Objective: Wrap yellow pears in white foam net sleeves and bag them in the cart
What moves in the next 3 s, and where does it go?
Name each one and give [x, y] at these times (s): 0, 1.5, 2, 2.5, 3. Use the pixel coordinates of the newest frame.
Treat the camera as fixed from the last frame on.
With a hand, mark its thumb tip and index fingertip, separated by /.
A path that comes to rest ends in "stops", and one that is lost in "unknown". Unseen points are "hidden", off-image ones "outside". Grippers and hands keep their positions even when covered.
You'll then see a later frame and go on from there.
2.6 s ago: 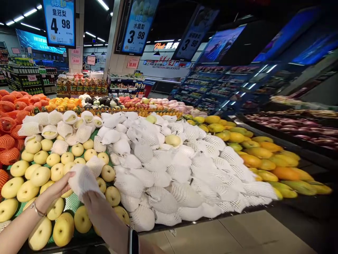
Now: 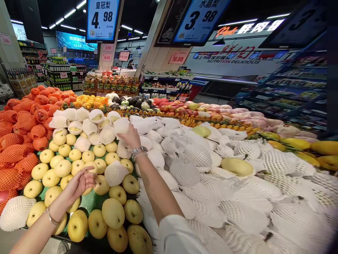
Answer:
left hand: [88, 169]/[93, 169] [68, 196]/[74, 195] [88, 241]/[91, 244] outside outside
right hand: [118, 135]/[129, 124] [131, 143]/[143, 132] unknown

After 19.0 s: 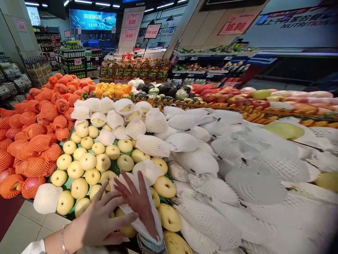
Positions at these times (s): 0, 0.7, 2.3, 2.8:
white foam net sleeve: [140, 208] [127, 215] hidden hidden
yellow pear: [64, 162] [64, 162] [92, 197] [88, 195]
left hand: [133, 243]/[137, 218] [71, 179]/[75, 170] [86, 188]/[93, 180] [91, 198]/[91, 185]
right hand: [159, 232]/[139, 172] [133, 200]/[123, 182] unknown

